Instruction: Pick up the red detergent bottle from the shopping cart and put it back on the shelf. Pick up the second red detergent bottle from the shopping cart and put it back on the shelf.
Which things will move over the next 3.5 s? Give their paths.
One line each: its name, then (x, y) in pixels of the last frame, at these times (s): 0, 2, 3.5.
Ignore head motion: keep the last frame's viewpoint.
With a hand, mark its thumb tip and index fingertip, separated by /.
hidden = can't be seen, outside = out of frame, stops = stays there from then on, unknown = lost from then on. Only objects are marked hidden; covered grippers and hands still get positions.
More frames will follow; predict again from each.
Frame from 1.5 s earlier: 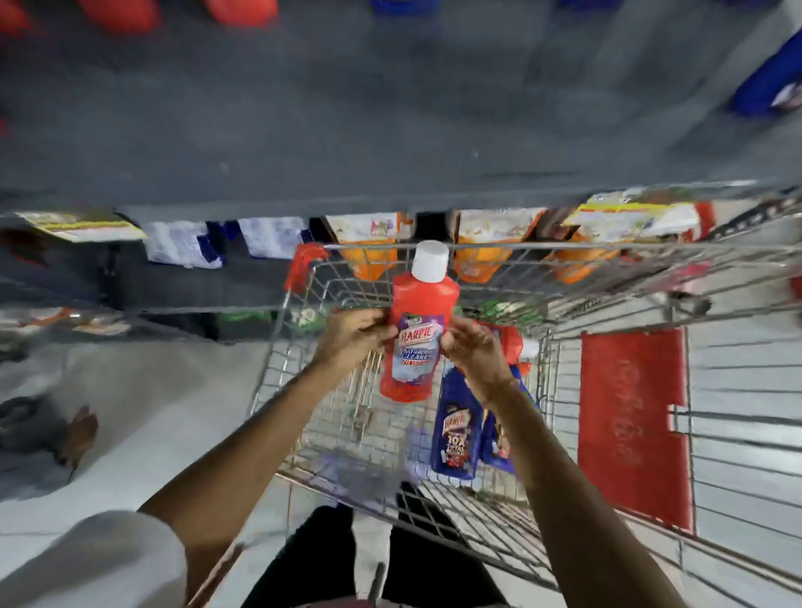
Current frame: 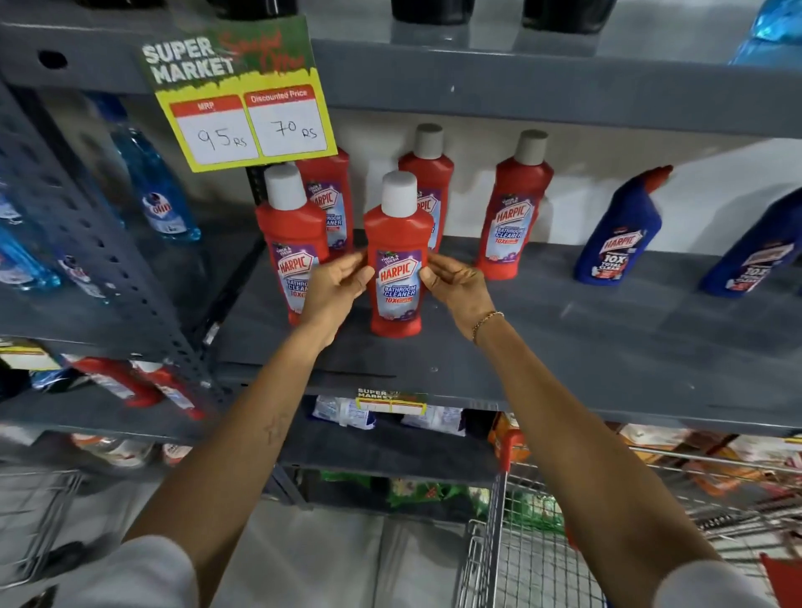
red detergent bottle with white cap: hidden (672, 562) (506, 274)
left hand: (372, 274)/(371, 256) (657, 543)/(645, 539) (479, 291)/(479, 274)
right hand: (421, 278)/(422, 259) (674, 593)/(659, 587) (535, 287)/(534, 267)

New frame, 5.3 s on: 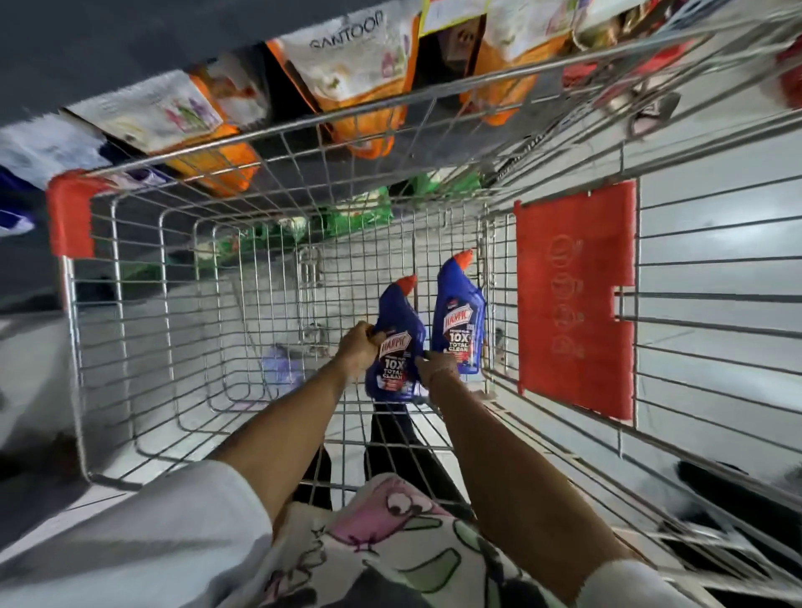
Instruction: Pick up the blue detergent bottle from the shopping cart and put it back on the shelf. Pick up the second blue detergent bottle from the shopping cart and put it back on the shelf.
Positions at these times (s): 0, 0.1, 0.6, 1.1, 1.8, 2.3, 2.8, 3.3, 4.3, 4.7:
blue detergent bottle with red cap: (396, 347) (391, 345) (363, 269) hidden outside hidden hidden hidden hidden hidden
blue detergent bottle with red cap: (459, 317) (459, 317) (459, 317) (459, 317) (459, 317) (459, 317) (455, 317) (446, 317) outside hidden
left hand: (385, 332)/(379, 336) (379, 333)/(375, 333) (332, 266)/(328, 244) unknown
right hand: (416, 362)/(420, 360) (412, 359)/(418, 358) (415, 296)/(401, 274) outside outside (340, 166)/(333, 156) (472, 350)/(477, 353) (471, 336)/(469, 349) outside outside

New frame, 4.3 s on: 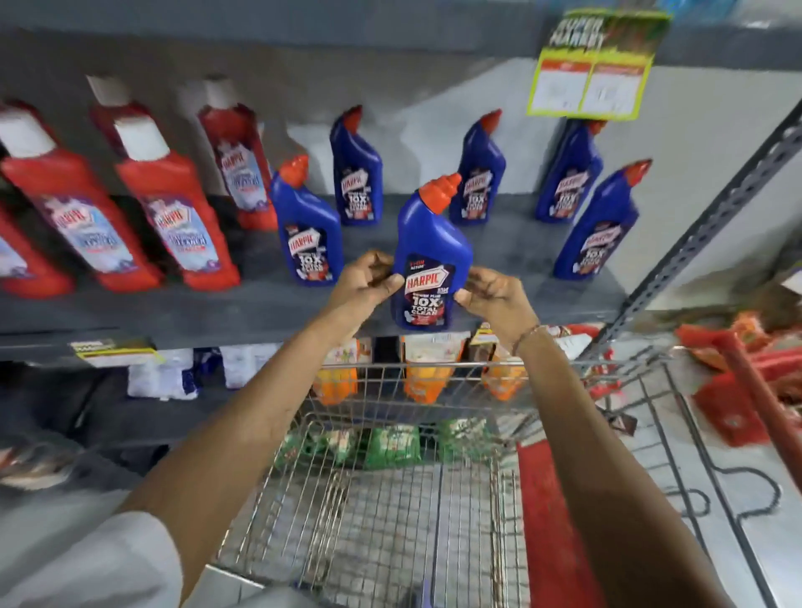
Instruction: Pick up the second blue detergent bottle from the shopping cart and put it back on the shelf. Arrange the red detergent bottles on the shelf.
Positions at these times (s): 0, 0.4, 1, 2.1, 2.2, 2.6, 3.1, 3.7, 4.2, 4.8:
red detergent bottle with white cap: (73, 213) (73, 213) (73, 213) (73, 213) (73, 213) (73, 213) (73, 213) (73, 213) (73, 213) (97, 215)
blue detergent bottle with red cap: (306, 228) (306, 228) (306, 228) (326, 229) (345, 228) (364, 228) stops
blue detergent bottle with red cap: (430, 261) (430, 222) (436, 233) (462, 231) (476, 231) (501, 232) stops
left hand: (397, 281)/(398, 269) (406, 236)/(407, 226) (387, 261)/(377, 265) (332, 277)/(314, 263) (347, 276)/(330, 261) (362, 276)/(347, 255) (360, 275)/(346, 254) (342, 283)/(321, 257) (129, 279)/(122, 285) (127, 285)/(104, 265)
right hand: (456, 301)/(453, 275) (451, 251)/(452, 230) (464, 271)/(467, 241) (457, 286)/(465, 261) (470, 286)/(475, 260) (495, 285)/(498, 257) (495, 285)/(498, 258) (509, 292)/(523, 269) (297, 295)/(284, 295) (220, 288)/(241, 267)

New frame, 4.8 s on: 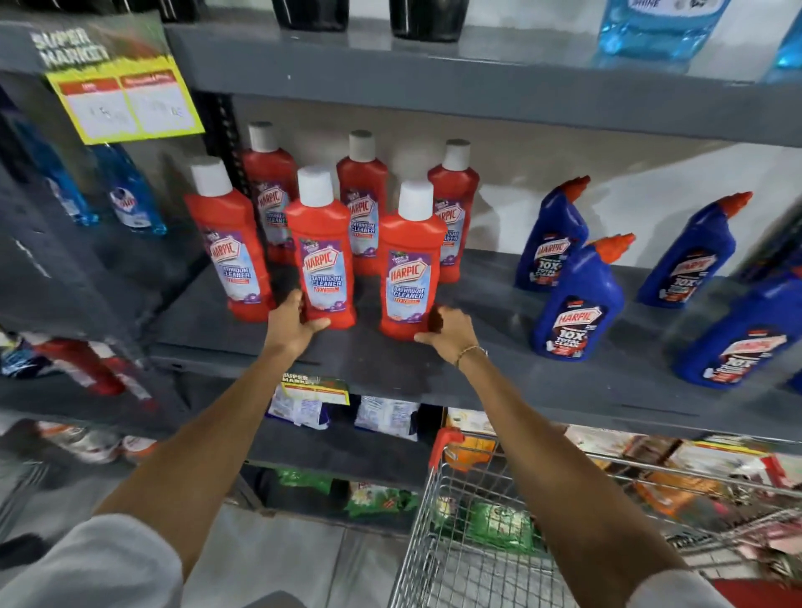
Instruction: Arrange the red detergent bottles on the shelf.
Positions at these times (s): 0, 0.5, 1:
red detergent bottle with white cap: (322, 255) (352, 256) (351, 256)
red detergent bottle with white cap: (410, 267) (446, 270) (445, 269)
left hand: (328, 322)/(310, 299) (352, 324)/(336, 298) (351, 323)/(333, 298)
right hand: (413, 339)/(429, 319) (447, 345)/(455, 325) (445, 344)/(455, 319)

